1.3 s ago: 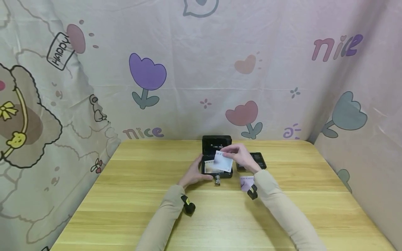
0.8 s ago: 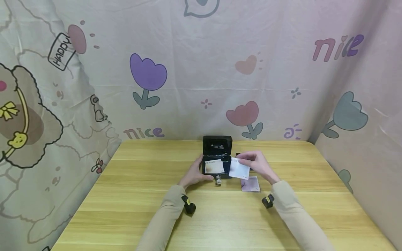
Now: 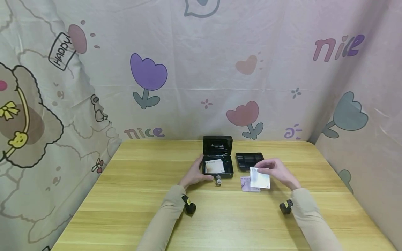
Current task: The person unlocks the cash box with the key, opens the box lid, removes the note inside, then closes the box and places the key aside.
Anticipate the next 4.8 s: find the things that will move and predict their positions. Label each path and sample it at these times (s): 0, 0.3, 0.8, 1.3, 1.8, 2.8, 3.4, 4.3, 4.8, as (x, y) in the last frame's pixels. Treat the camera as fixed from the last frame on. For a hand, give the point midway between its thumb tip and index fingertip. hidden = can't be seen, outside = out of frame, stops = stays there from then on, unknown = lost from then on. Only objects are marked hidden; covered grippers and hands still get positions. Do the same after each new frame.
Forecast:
pale blue folded banknote: (260, 178) (264, 179) (271, 180) (271, 183) (271, 184) (269, 184) (270, 184) (274, 184) (274, 184)
right hand: (254, 171) (258, 172) (265, 173) (263, 175) (264, 178) (263, 180) (263, 180) (261, 169) (250, 165)

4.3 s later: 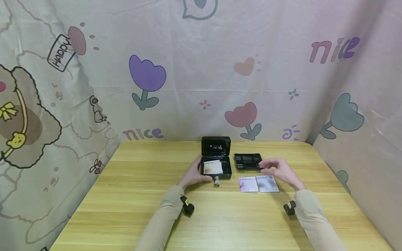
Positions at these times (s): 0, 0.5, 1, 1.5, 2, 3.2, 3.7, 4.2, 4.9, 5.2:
right hand: (259, 170) (248, 166) (233, 162) (222, 161) (212, 160) (207, 164) stops

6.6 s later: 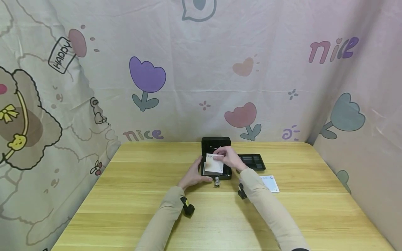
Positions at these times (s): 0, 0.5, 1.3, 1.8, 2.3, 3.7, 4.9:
orange folded banknote: (214, 163) (220, 159) (240, 166) (256, 169) (270, 173) (288, 180) (287, 184)
right hand: (209, 158) (215, 154) (236, 160) (253, 164) (267, 167) (283, 175) (282, 180)

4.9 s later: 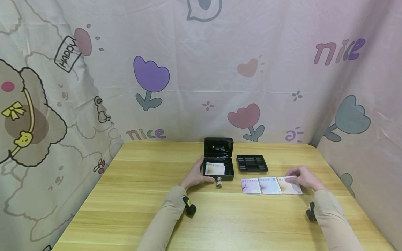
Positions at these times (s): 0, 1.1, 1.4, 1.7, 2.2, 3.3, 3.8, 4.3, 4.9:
right hand: (285, 181) (285, 181) (282, 176) (274, 171) (257, 168) (220, 168) (212, 168) stops

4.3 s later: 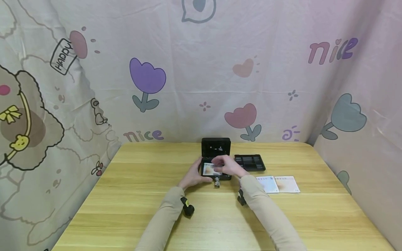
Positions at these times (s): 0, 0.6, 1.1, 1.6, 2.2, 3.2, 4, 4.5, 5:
orange folded banknote: (212, 169) (212, 169) (212, 169) (212, 169) (213, 169) (214, 167) (214, 167) (216, 164) (221, 160)
right hand: (209, 167) (209, 168) (209, 169) (209, 169) (209, 169) (210, 165) (210, 164) (212, 161) (216, 156)

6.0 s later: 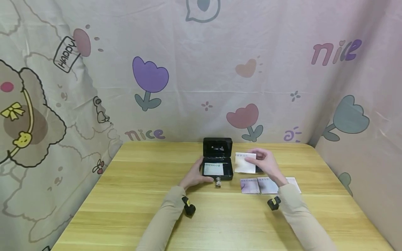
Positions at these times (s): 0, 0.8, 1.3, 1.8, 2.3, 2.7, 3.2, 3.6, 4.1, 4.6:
orange folded banknote: (246, 162) (276, 171) (290, 174) (299, 179) (306, 181) (310, 181) (308, 184) stops
right hand: (244, 157) (275, 164) (288, 167) (298, 172) (304, 175) (308, 176) (305, 180) (305, 181) (305, 181) (300, 174)

